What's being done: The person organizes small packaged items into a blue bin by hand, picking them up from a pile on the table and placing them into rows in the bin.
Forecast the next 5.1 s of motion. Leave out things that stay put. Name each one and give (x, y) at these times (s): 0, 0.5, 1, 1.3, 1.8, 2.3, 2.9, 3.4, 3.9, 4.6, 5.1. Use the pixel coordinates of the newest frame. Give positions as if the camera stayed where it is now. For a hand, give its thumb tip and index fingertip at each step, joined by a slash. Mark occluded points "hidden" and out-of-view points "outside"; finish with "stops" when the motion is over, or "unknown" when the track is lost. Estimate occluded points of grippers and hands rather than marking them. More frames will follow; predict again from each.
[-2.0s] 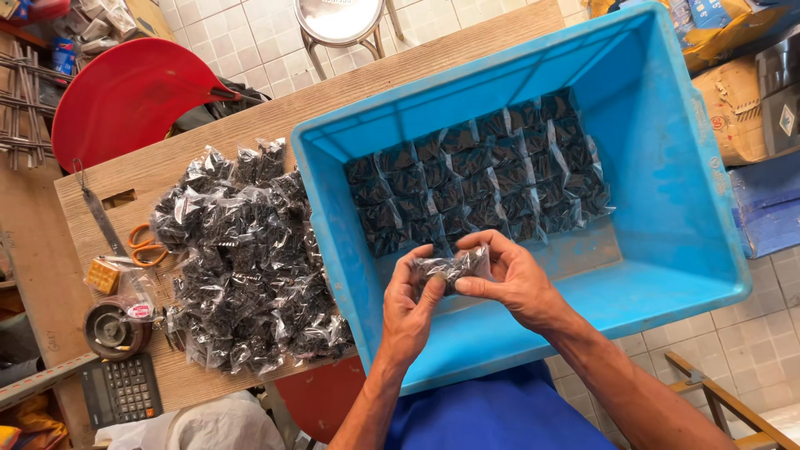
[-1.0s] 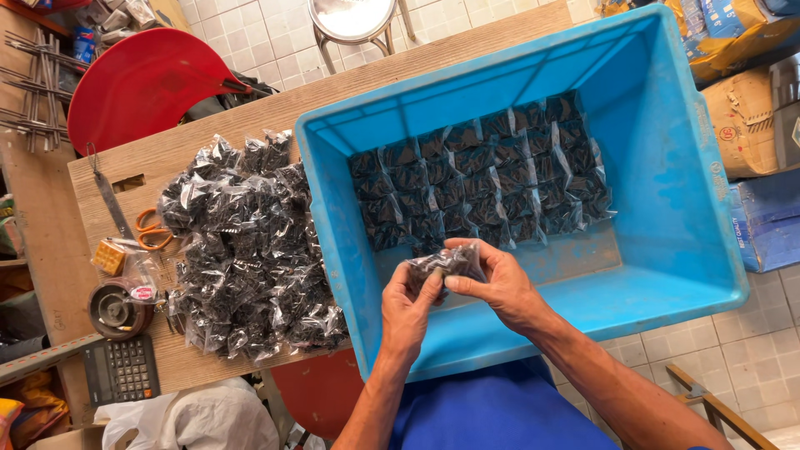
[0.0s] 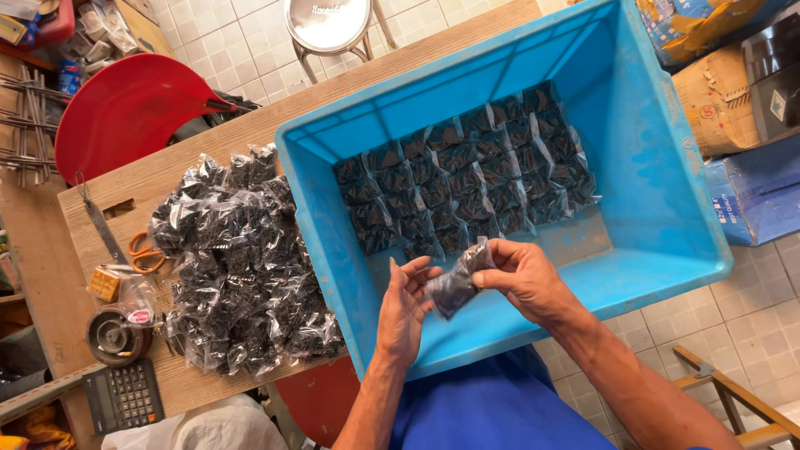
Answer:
clear packet of black parts: (455, 285) (454, 272) (402, 274) (387, 271) (386, 273) (390, 267) (380, 252) (374, 256) (382, 262) stops
clear packet of black parts: hidden hidden hidden hidden hidden hidden hidden hidden (203, 305) (201, 307) (269, 304)
left hand: (394, 264)/(430, 258) (451, 275)/(453, 280) (401, 273)/(388, 284) (380, 268)/(379, 274) (372, 275)/(387, 283) (392, 283)/(383, 283) (385, 246)/(375, 245) (429, 250)/(401, 220) (230, 299)/(199, 304) (230, 304)/(202, 311) (308, 301)/(262, 295)
right hand: (464, 278)/(466, 257) (456, 289)/(456, 261) (425, 286)/(424, 289) (403, 272)/(403, 272) (408, 265)/(406, 269) (409, 274)/(413, 267) (428, 267)/(417, 249) (465, 246)/(451, 224) (391, 276)/(385, 259) (363, 298)/(361, 279) (309, 321)/(318, 270)

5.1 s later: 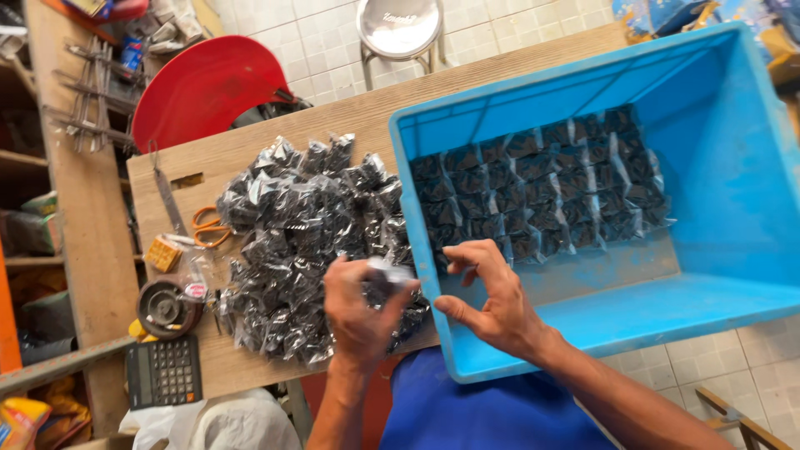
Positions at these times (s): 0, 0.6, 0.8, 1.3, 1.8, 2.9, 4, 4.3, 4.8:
clear packet of black parts: (386, 283) (582, 251) (608, 239) (629, 236) (640, 237) (631, 244) (632, 229) (647, 238) (647, 238)
left hand: (422, 285)/(379, 274) (582, 270)/(577, 250) (599, 250)/(590, 250) (641, 238)/(630, 240) (632, 235)/(627, 246) (638, 243)/(633, 256) (318, 242)/(307, 245) (308, 278)/(273, 283) (283, 261)/(250, 270)
right hand: (437, 301)/(446, 252) (622, 251)/(615, 248) (614, 258)/(619, 237) (620, 238)/(633, 229) (633, 237)/(653, 234) (628, 242)/(626, 253) (666, 226)/(666, 232) (572, 204)/(584, 205) (505, 229)/(523, 220)

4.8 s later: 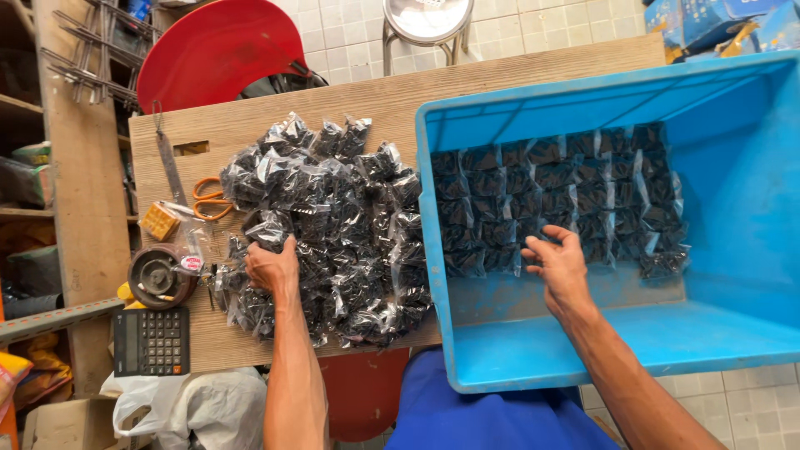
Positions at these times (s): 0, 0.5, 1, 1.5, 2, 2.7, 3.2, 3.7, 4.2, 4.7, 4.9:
clear packet of black parts: (268, 233) (484, 229) (689, 283) (690, 290) (685, 288) (682, 290) (678, 292) stops
left hand: (293, 240)/(258, 245) (499, 253)/(475, 221) (689, 307)/(676, 287) (676, 305)/(698, 282) (665, 301)/(699, 292) (658, 309)/(689, 303) (659, 307)/(693, 296) (656, 293)/(689, 271) (663, 276)/(682, 254) (490, 253)/(484, 224) (342, 278)/(328, 266)
right hand: (530, 239)/(548, 232) (565, 271)/(577, 257) outside outside outside outside (799, 282)/outside (795, 284)/outside (755, 278)/(762, 270) (655, 281)/(653, 272) (649, 279)/(649, 270)

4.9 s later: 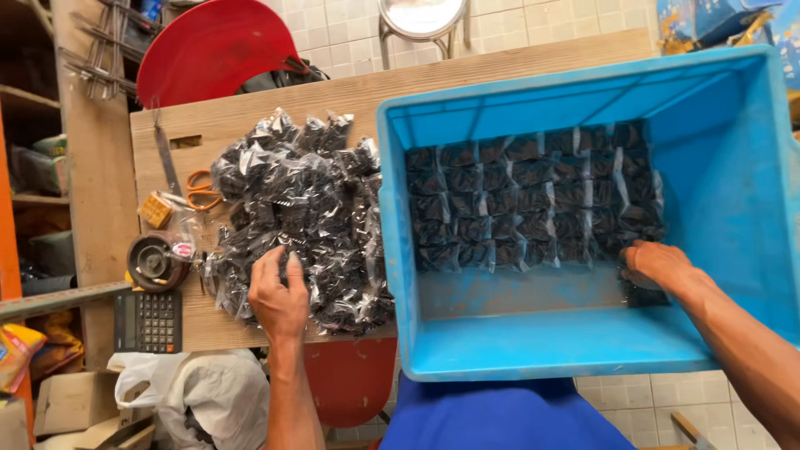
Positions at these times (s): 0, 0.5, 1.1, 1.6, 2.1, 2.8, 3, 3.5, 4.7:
clear packet of black parts: hidden (382, 249) (386, 243) (352, 243) (438, 266) (537, 247) (539, 269) (551, 247) (594, 271)
left hand: (298, 258)/(287, 247) (290, 265)/(257, 243) (402, 248)/(378, 240) (347, 240)/(349, 248) (435, 250)/(432, 245) (531, 256)/(526, 255) (545, 252)/(538, 262) (566, 263)/(544, 254) (600, 280)/(580, 270)
right hand: (622, 271)/(624, 262) (516, 278)/(515, 261) (467, 292)/(465, 276) (434, 285)/(428, 268) (431, 290)/(439, 258) (576, 248)/(556, 242) (564, 258)/(556, 250) (602, 258)/(591, 252) (710, 266)/(727, 254)

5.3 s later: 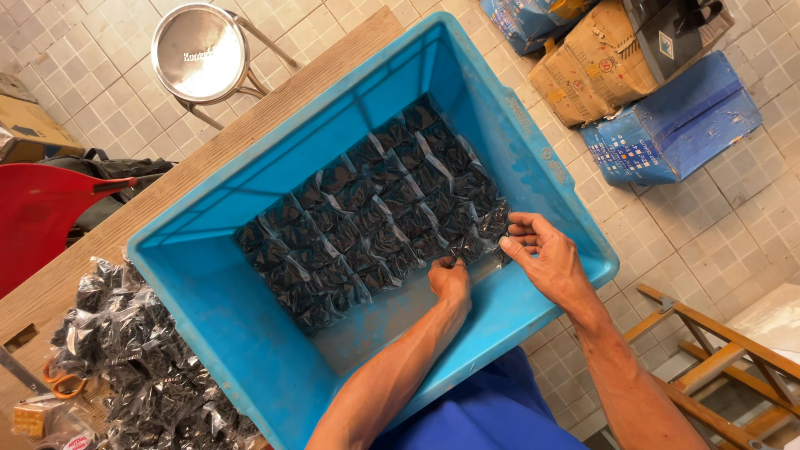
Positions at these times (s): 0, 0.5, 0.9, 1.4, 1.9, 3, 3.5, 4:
clear packet of black parts: hidden hidden (182, 394) (223, 369) (196, 431) (373, 321) (440, 290) (490, 266)
left hand: (461, 259)/(453, 261) (435, 265)/(433, 255) (183, 379)/(181, 383) (239, 355)/(231, 364) outside (376, 325)/(366, 302) (443, 289)/(437, 286) (486, 265)/(473, 269)
right hand: (501, 238)/(512, 219) (487, 255)/(491, 232) (415, 295)/(418, 270) (303, 374)/(305, 346) outside/(198, 400) (371, 326)/(384, 316) (458, 272)/(465, 233) (508, 246)/(522, 221)

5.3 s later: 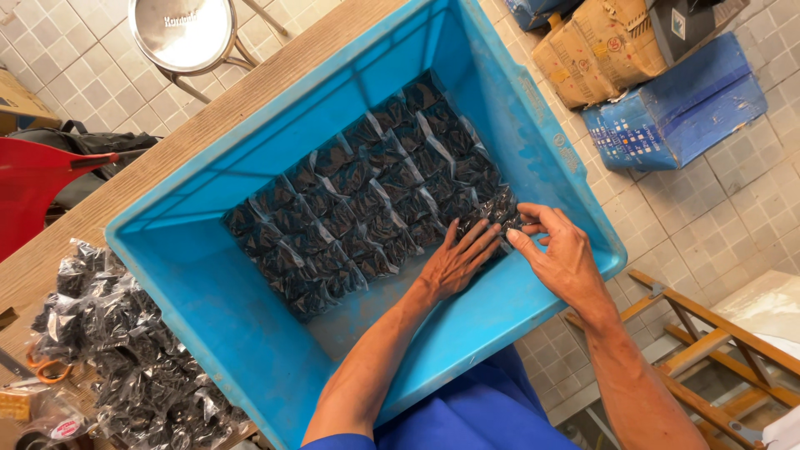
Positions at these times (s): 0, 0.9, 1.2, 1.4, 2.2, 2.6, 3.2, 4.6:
clear packet of black parts: hidden (169, 426) (194, 408) (164, 432) (296, 350) (342, 321) (382, 305) (438, 247)
left hand: (483, 259)/(501, 237) (177, 399)/(159, 400) (214, 399)/(205, 399) (162, 437)/(164, 429) (297, 376)/(290, 357) (335, 343)/(325, 321) (387, 307)/(380, 301) (427, 251)/(428, 250)
right hand: (507, 229)/(519, 207) (260, 380)/(247, 356) (213, 425)/(198, 399) (205, 427)/(194, 406) (329, 324)/(331, 310) (353, 332)/(349, 293) (389, 315)/(388, 280) (446, 239)/(451, 219)

